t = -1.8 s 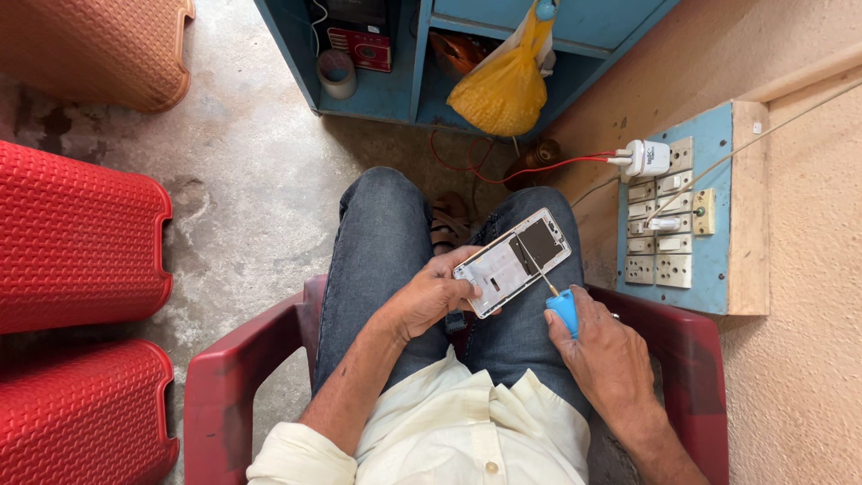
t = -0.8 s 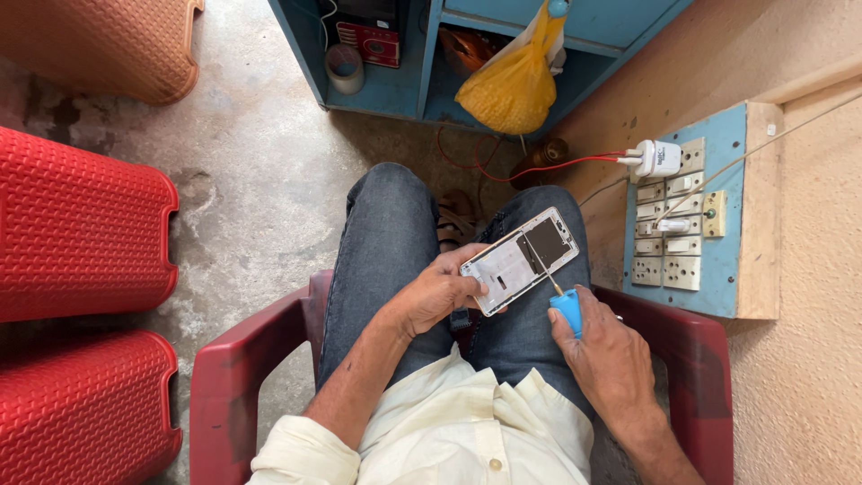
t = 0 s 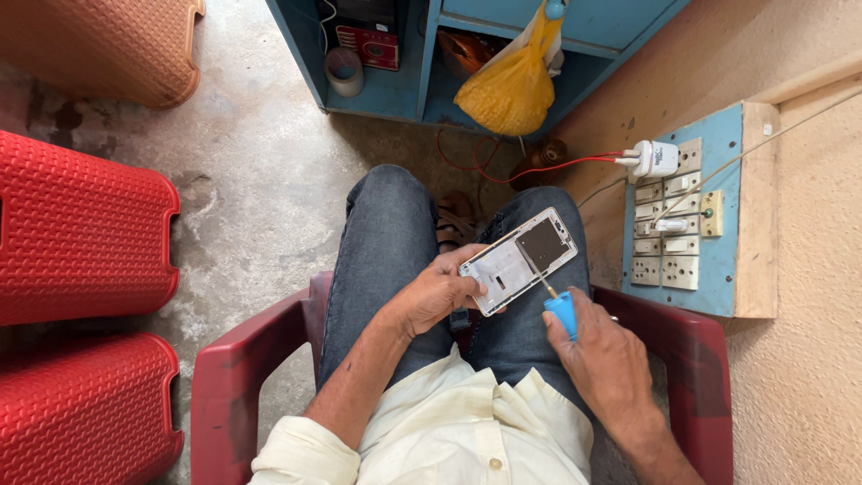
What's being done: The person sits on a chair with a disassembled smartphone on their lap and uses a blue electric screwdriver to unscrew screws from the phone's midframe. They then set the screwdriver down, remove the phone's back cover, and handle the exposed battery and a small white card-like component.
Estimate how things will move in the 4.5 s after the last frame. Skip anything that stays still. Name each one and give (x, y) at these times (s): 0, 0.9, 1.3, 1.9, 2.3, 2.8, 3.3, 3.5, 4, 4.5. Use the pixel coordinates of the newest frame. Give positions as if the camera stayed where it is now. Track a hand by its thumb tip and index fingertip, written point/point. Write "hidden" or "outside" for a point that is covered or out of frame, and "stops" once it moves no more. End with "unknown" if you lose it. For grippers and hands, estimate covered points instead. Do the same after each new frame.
blue electric screwdriver: (563, 315) (566, 316) (571, 312) (561, 320) (541, 337) (538, 335) stops
right hand: (549, 320)/(575, 290) (551, 322)/(578, 291) (556, 318)/(585, 287) (546, 326)/(572, 293) (527, 346)/(547, 307) (521, 343)/(544, 305) (521, 346)/(543, 305) (522, 340)/(547, 301) (520, 345)/(542, 305) (529, 347)/(546, 298)

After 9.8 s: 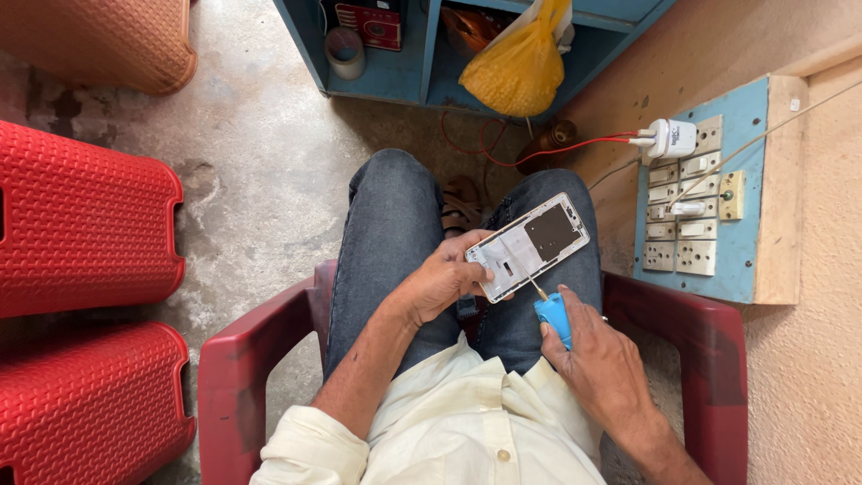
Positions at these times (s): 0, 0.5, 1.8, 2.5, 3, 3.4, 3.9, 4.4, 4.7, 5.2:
blue electric screwdriver: (555, 318) (557, 316) (569, 308) (572, 305) (576, 308) (574, 305) (567, 307) (572, 306) (565, 309) (573, 306)
right hand: (545, 329)/(565, 288) (548, 326)/(568, 286) (558, 317)/(581, 278) (562, 313)/(584, 276) (570, 318)/(588, 274) (565, 315)/(585, 272) (556, 320)/(578, 274) (562, 317)/(584, 272) (556, 322)/(576, 274) (564, 317)/(585, 272)

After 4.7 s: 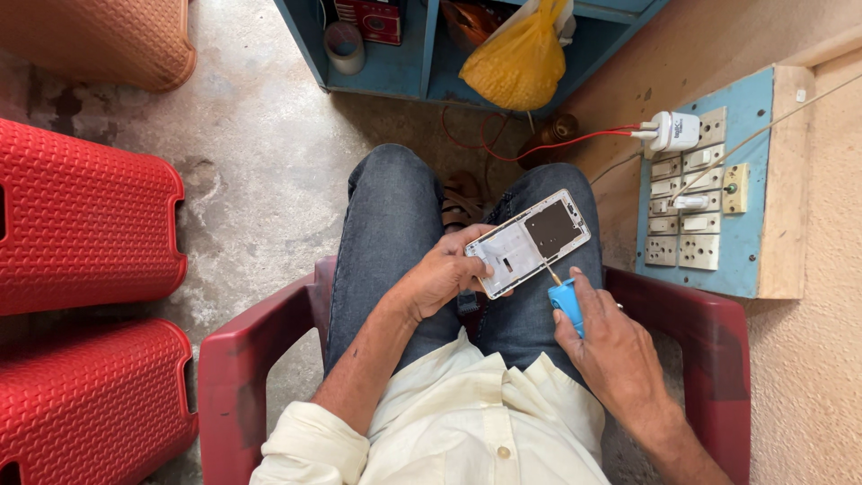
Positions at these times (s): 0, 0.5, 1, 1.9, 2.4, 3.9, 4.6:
blue electric screwdriver: (567, 304) (574, 302) (574, 301) (572, 303) (571, 305) (554, 318) (541, 324)
right hand: (558, 317)/(578, 269) (565, 312)/(586, 267) (564, 313)/(585, 268) (563, 315)/(583, 269) (561, 318)/(581, 271) (544, 333)/(559, 281) (531, 343)/(540, 281)

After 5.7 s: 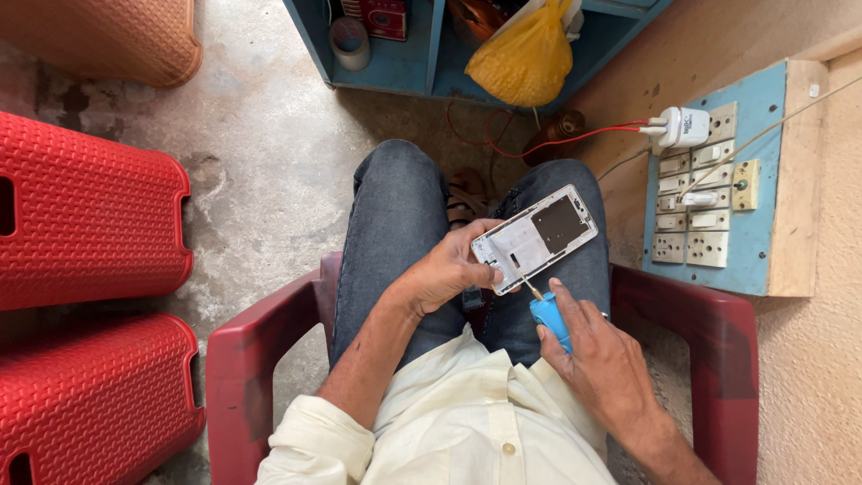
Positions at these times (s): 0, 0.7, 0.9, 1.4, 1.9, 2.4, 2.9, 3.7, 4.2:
blue electric screwdriver: (551, 318) (548, 317) (552, 316) (578, 318) (560, 313) stops
right hand: (541, 334)/(557, 280) (537, 332)/(555, 279) (540, 331)/(557, 278) (574, 320)/(570, 305) (549, 317)/(566, 290) stops

